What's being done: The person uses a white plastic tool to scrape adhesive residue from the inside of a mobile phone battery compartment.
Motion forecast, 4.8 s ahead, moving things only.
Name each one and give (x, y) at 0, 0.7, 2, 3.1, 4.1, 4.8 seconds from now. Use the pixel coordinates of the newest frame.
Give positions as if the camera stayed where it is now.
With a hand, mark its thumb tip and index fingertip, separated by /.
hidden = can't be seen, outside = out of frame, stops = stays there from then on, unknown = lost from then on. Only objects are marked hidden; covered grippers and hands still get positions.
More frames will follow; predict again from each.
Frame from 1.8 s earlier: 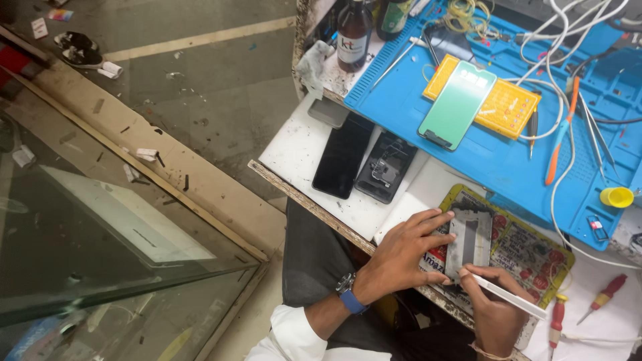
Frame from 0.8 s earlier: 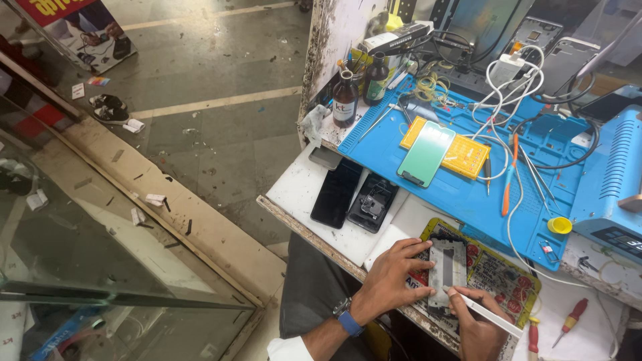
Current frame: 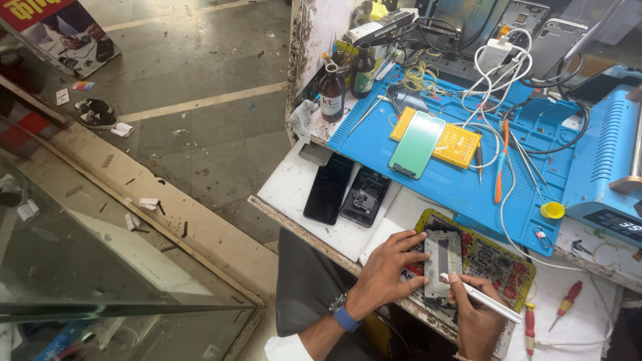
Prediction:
white pen-shaped scraping tool: (483, 299) (482, 300) (497, 303) (490, 292) (492, 285) (488, 281)
gray metal phone frame with dark stripe: (442, 266) (441, 263) (467, 265) stops
left hand: (425, 282)/(424, 259) (427, 293)/(425, 258) (450, 314)/(447, 247) stops
right hand: (455, 277)/(455, 277) (452, 277)/(455, 272) (463, 286)/(468, 282) (457, 274)/(461, 268) (456, 267)/(461, 262) (455, 264)/(459, 259)

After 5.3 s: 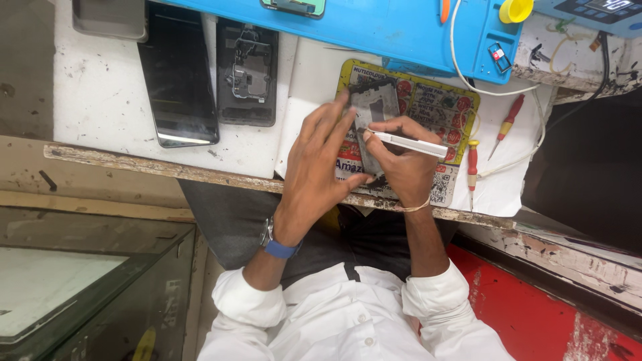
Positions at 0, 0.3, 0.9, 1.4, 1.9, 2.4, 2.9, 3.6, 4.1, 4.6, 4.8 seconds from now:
gray metal phone frame with dark stripe: (380, 129) (373, 130) (364, 139) (379, 136) (379, 129) stops
left hand: (371, 181)/(354, 107) (369, 177)/(354, 98) (357, 167)/(343, 97) (365, 168)/(347, 100) (367, 165)/(341, 91) stops
right hand: (367, 131)/(371, 125) (364, 131)/(369, 125) (356, 133)/(358, 125) (371, 135)/(375, 129) (367, 135)/(371, 126) stops

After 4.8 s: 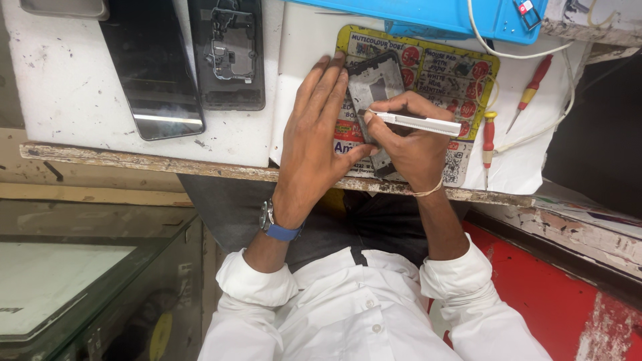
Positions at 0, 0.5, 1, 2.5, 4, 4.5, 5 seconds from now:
white pen-shaped scraping tool: (413, 121) (411, 122) (411, 119) (402, 108) (389, 105) (390, 108) (384, 113)
gray metal phone frame with dark stripe: (383, 112) (380, 113) (378, 117) (367, 118) (363, 121) (361, 123) (351, 133)
left hand: (374, 154)/(343, 72) (372, 155)/(340, 75) (374, 155)/(338, 75) (356, 146)/(325, 49) (355, 145)/(323, 70) (354, 146)/(327, 73) (342, 150)/(316, 80)
right hand: (370, 114)/(376, 107) (370, 114)/(373, 107) (368, 111)/(373, 105) (357, 100)/(361, 93) (346, 100)/(350, 94) (346, 106)/(350, 100) (341, 111)/(346, 106)

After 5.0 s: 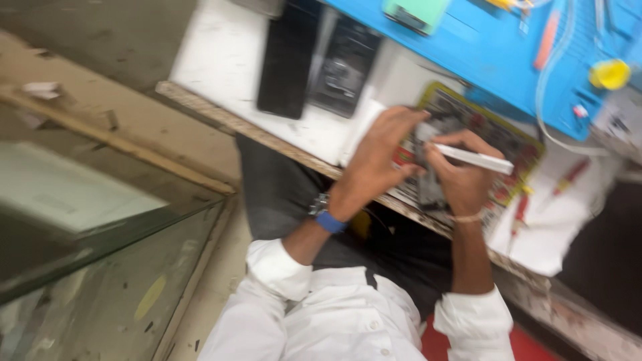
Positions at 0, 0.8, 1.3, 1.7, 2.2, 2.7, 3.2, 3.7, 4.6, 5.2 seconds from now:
gray metal phone frame with dark stripe: (437, 164) (444, 150) (441, 139) (440, 135) (441, 136) (440, 136) (439, 137) (440, 137) (437, 136) (428, 147)
left hand: (422, 176)/(425, 114) (425, 183)/(419, 120) (420, 190)/(416, 118) (420, 186)/(415, 112) (421, 187)/(416, 115) (420, 188)/(415, 116) (420, 187)/(416, 115) (419, 187)/(415, 116) (419, 185)/(412, 115) (412, 191)/(405, 117)

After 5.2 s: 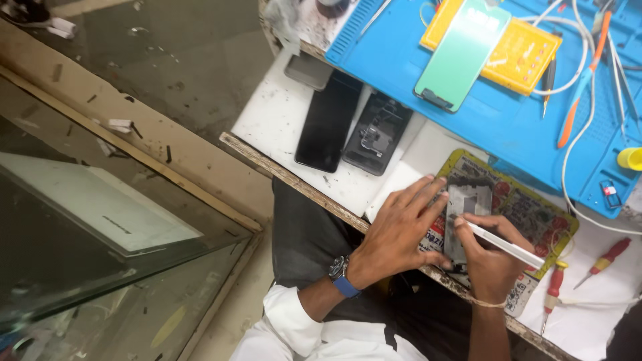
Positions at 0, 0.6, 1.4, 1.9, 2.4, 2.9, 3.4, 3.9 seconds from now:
white pen-shaped scraping tool: (502, 243) (497, 255) (494, 250) (494, 244) (496, 244) (500, 247) (502, 262) (510, 261)
gray metal phone frame with dark stripe: (467, 228) (459, 223) (458, 224) (458, 218) (459, 219) (464, 219) (486, 219) (485, 212)
left hand: (448, 271)/(444, 195) (444, 267)/(434, 193) (438, 262)/(430, 201) (439, 263)/(431, 195) (442, 247)/(434, 197) (444, 266)/(444, 192) (458, 268)/(467, 197) (457, 268)/(473, 203)
right hand: (462, 219)/(470, 215) (460, 233)/(470, 226) (462, 226)/(467, 222) (462, 221)/(466, 216) (462, 223)/(468, 217) (466, 224)/(472, 217) (469, 240)/(476, 232) (470, 237)/(479, 234)

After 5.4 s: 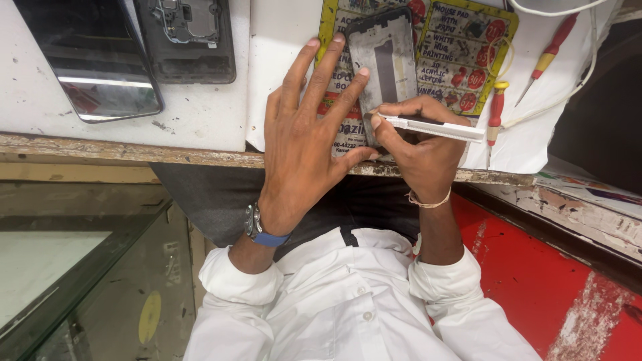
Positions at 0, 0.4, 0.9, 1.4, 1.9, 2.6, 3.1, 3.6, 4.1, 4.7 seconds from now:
white pen-shaped scraping tool: (429, 125) (430, 126) (430, 131) (428, 127) (432, 133) (410, 133) (414, 137) (412, 139) (416, 140) (412, 149)
gray metal phone frame with dark stripe: (387, 82) (387, 82) (386, 83) (386, 81) (386, 79) (384, 67) (385, 67) (384, 71) stops
left hand: (372, 161)/(366, 77) (372, 162)/(366, 77) (371, 160)/(366, 74) (374, 159)/(368, 72) (364, 148)/(365, 65) (362, 142)/(366, 71) (368, 144)/(368, 71) (370, 145)/(368, 70) (368, 152)/(369, 70) (373, 153)/(368, 69)
right hand: (376, 118)/(386, 109) (377, 117)/(387, 112) (377, 121)/(386, 114) (377, 119)/(385, 112) (386, 125)/(391, 116) (365, 130)/(377, 120) (365, 131)/(375, 121) (363, 131)/(381, 127) (368, 129)/(386, 129) (361, 144)/(376, 137)

